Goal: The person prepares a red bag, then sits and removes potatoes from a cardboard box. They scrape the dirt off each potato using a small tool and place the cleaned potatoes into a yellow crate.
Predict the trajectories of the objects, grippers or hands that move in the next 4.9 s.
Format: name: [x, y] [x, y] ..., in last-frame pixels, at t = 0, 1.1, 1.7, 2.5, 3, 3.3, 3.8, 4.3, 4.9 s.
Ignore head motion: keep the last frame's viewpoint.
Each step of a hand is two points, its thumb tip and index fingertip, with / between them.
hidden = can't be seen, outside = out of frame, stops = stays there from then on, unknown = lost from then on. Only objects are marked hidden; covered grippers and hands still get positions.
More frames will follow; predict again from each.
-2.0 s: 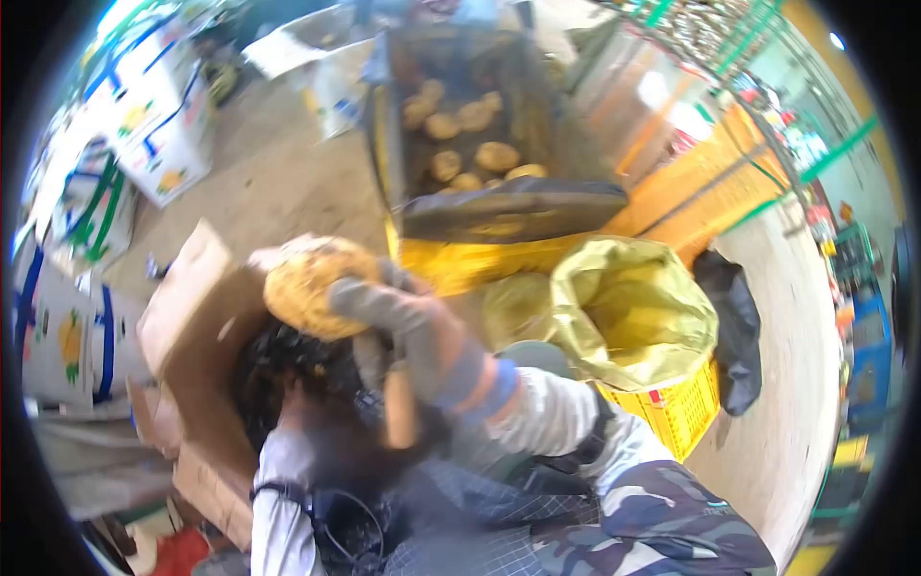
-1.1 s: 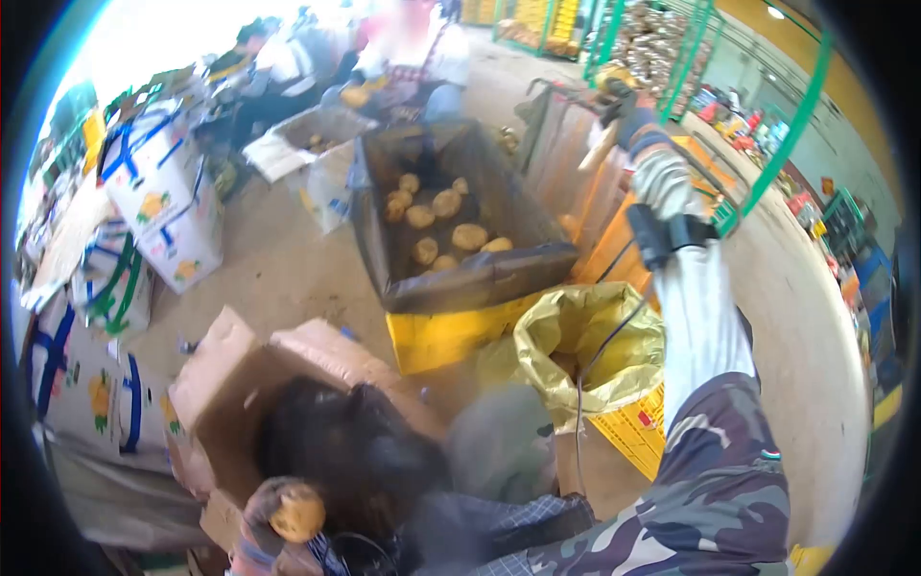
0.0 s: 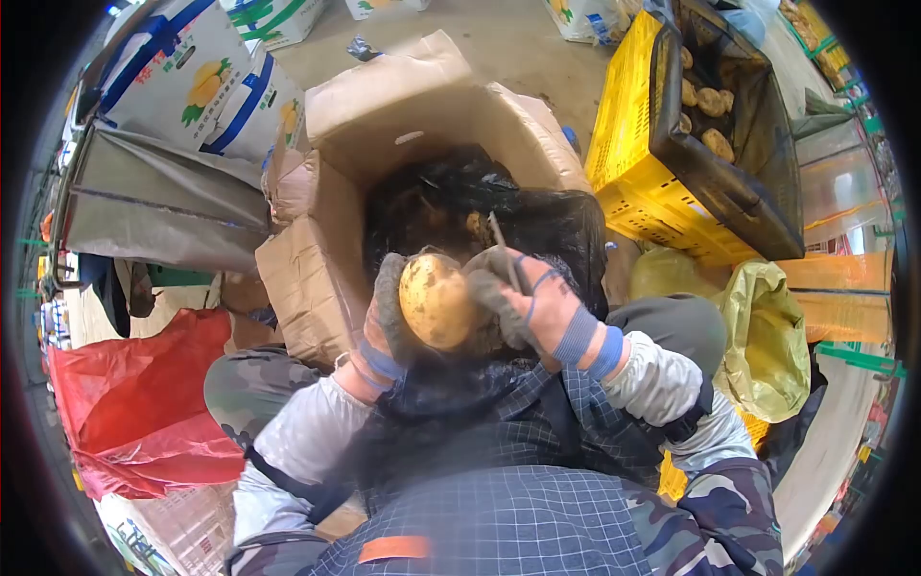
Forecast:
small knife with wooden handle: [518, 285] [507, 312] [525, 292] [536, 295] [542, 304] [551, 313] [668, 282] [685, 233] [676, 247]
round potato with dark mud patches: [437, 301] [452, 301] [463, 284] [477, 288] [480, 284] [499, 269] [668, 182] [660, 177] [661, 177]
left hand: [441, 301]/[426, 261] [420, 285]/[438, 253] [441, 294]/[437, 241] [442, 320]/[445, 253] [428, 284]/[447, 256] [444, 302]/[445, 281] [434, 232]/[434, 216] [441, 222]/[442, 220] [441, 223]/[444, 208]
right hand: [476, 283]/[474, 269] [458, 332]/[457, 261] [475, 329]/[477, 233] [486, 337]/[491, 235] [499, 321]/[493, 231] [542, 267]/[505, 263] [721, 190]/[655, 168] [710, 198]/[663, 180] [709, 192]/[664, 171]

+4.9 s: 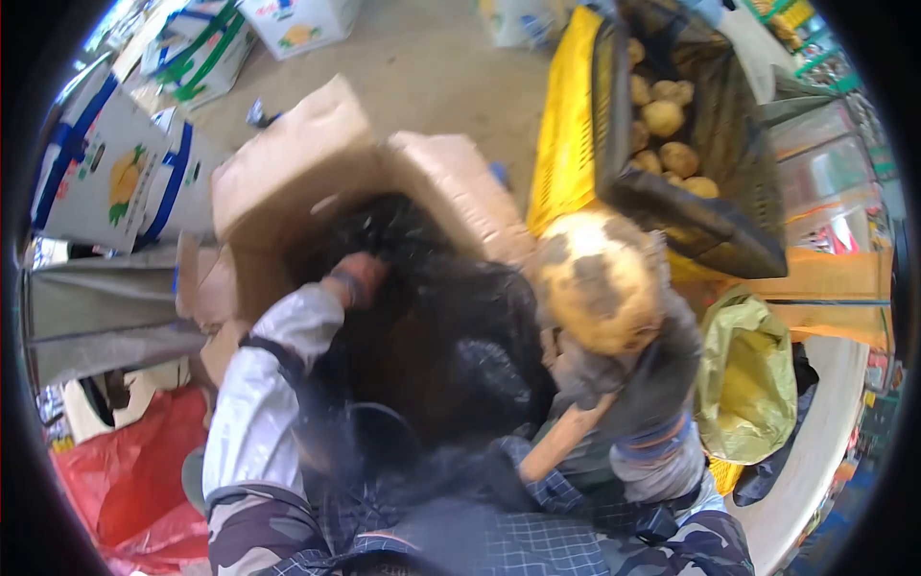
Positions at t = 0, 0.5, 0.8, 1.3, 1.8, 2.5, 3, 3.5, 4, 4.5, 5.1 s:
small knife with wooden handle: [612, 386] [758, 366] [887, 206] [516, 449] [427, 425] [448, 441] [447, 438] [452, 442] [454, 435] [464, 421] [469, 447]
round potato with dark mud patches: [597, 282] [754, 286] hidden hidden hidden hidden hidden hidden hidden hidden hidden
oblong yellow potato: hidden hidden [349, 356] [384, 376] [401, 385] [412, 389] [418, 384] [414, 380] [412, 367] [398, 379] [435, 355]
left hand: [375, 294]/[377, 274] [385, 361]/[378, 321] [377, 418]/[369, 350] [304, 400]/[382, 403] [351, 486]/[355, 394] [354, 442]/[357, 397] [340, 393]/[363, 380] [349, 436]/[358, 393] [331, 461]/[355, 379] [320, 479]/[351, 394] [318, 435]/[344, 381]
right hand: [667, 296]/[601, 271] [789, 333]/[774, 273] unknown

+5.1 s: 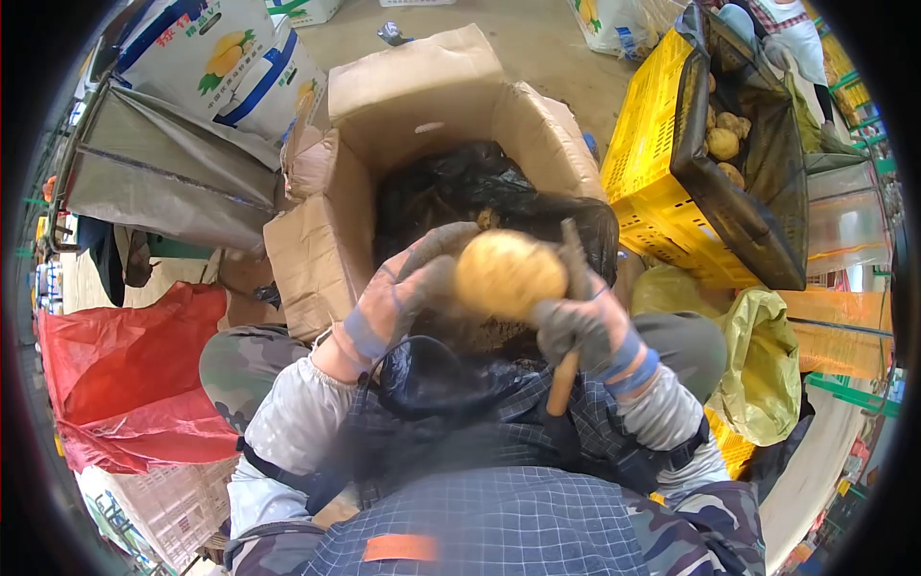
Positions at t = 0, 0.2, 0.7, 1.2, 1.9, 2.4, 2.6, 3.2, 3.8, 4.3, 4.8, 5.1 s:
small knife with wooden handle: [574, 314] [696, 258] [708, 238] [720, 230] [677, 263] [673, 245] [618, 242] [577, 294] [608, 287] [631, 276] [600, 355] [807, 342]
oblong yellow potato: [509, 275] [714, 151] stops
large oval yellow potato: hidden hidden hidden hidden [511, 260] [524, 247] [485, 257] [500, 292] [505, 285] [505, 285] [549, 273] [842, 243]
left hand: [451, 263]/[472, 235] [449, 300]/[443, 277] [476, 258]/[470, 247] [490, 269]/[471, 242] [495, 260]/[476, 239] [507, 231]/[535, 239] [425, 227]/[503, 249] [471, 352]/[468, 245] [457, 335]/[463, 240] [467, 346]/[462, 240] [466, 274]/[486, 234] [433, 311]/[449, 280]
right hand: [543, 305]/[532, 254] [736, 187]/[700, 176] [694, 193]/[669, 176] [701, 199]/[672, 180] [652, 229]/[630, 210] [640, 223]/[631, 203] [597, 249]/[589, 229] [526, 318]/[516, 233] [571, 264]/[553, 256] [577, 274]/[581, 241] [591, 295]/[569, 238] [849, 286]/[857, 253]

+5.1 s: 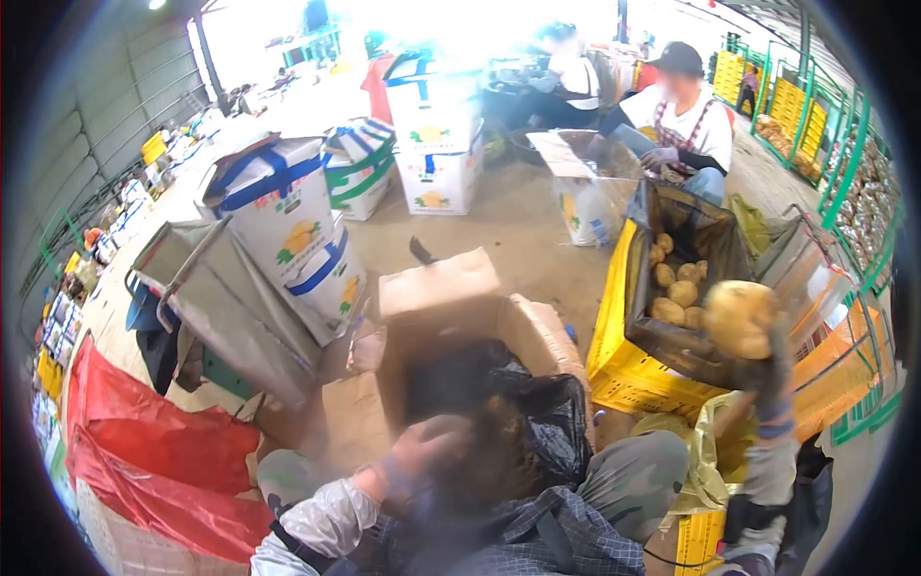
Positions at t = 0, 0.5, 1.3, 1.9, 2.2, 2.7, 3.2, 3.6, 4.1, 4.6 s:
small knife with wooden handle: [741, 403] hidden hidden hidden hidden [748, 396] [524, 408] [527, 402] [544, 419] [558, 434]
yellow-green woven sack: [712, 454] [743, 473] [702, 453] [698, 445] [697, 455] [720, 462] stops
small round yellow potato: hidden hidden hidden hidden [498, 417] [492, 418] [480, 423] [487, 423] [477, 422] [537, 379]
left hand: [455, 438]/[465, 424] [435, 361]/[439, 360] [498, 407]/[492, 400] [509, 403]/[495, 388] [508, 405]/[490, 397] [488, 406]/[508, 385] [470, 414]/[473, 379] [493, 434]/[478, 367] [482, 389]/[491, 381] [460, 391]/[465, 381]
right hand: [759, 342]/[765, 315] [746, 498]/[740, 484] [765, 410]/[773, 402] [727, 444]/[737, 439] [732, 477]/[742, 472] [733, 403]/[719, 395] [490, 399]/[489, 385] [503, 424]/[492, 378] [497, 425]/[505, 375] [557, 385]/[550, 377]

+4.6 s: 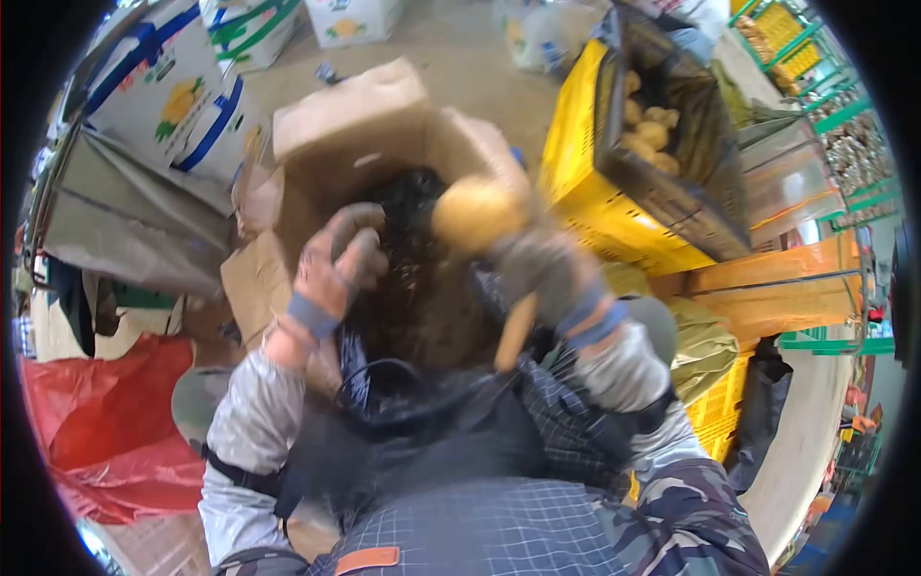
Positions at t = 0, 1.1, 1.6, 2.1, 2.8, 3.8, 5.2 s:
small knife with wooden handle: [524, 302] [616, 171] [593, 188] [575, 202] [517, 256] [500, 273] [578, 254]
small round yellow potato: [478, 215] [678, 137] stops
round yellow potato: hidden hidden [465, 169] [444, 205] [418, 251] [431, 271] [549, 179]
left hand: [373, 244]/[380, 227] [413, 212]/[411, 188] [396, 213]/[387, 218] [424, 258]/[418, 240] [409, 291]/[427, 193] [396, 265]/[400, 222] [384, 252]/[403, 250]
right hand: [521, 228]/[506, 215] [582, 166]/[565, 167] [555, 180]/[533, 174] [536, 197]/[519, 187] [485, 233]/[472, 246] [465, 243]/[463, 262] [595, 155]/[562, 166]

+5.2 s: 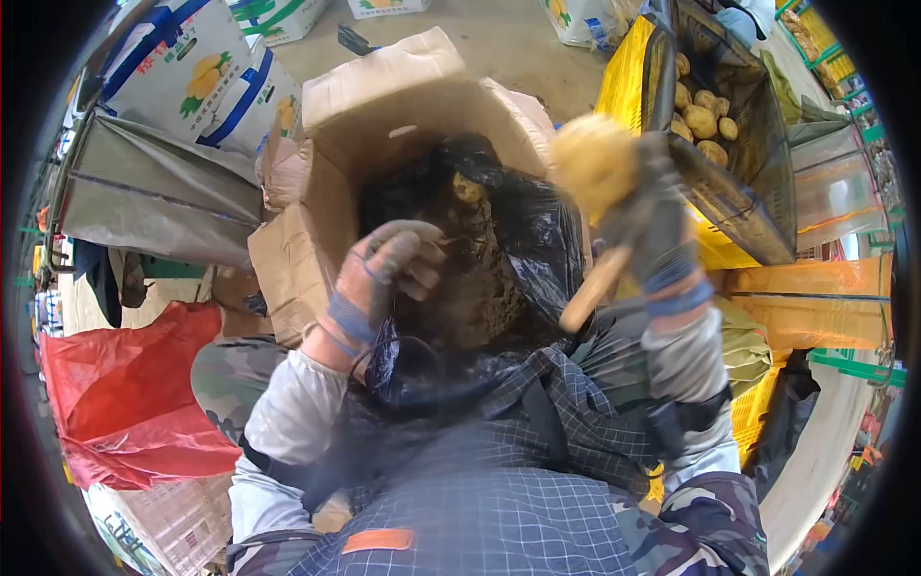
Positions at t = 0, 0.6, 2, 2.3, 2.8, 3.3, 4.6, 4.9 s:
small knife with wooden handle: [622, 248] [688, 162] [526, 287] [519, 284] [516, 226] [518, 234] [504, 240] [524, 310]
round yellow potato: [594, 161] [713, 153] stops
muddy oval potato: [468, 187] hidden [422, 250] [428, 256] [442, 272] [424, 255] [447, 232] [460, 234]
left hand: [411, 233]/[433, 230] [481, 195]/[456, 182] [358, 213]/[430, 200] [390, 243]/[426, 219] [437, 263]/[435, 223] [427, 262]/[400, 216] [409, 213]/[417, 190] [395, 213]/[418, 214]
right hand: [647, 140]/[609, 149] [678, 136]/[650, 133] [484, 263]/[477, 263] [479, 283]/[466, 259] [486, 246]/[487, 224] [484, 248]/[481, 238] [459, 277]/[478, 193] [501, 236]/[467, 241]

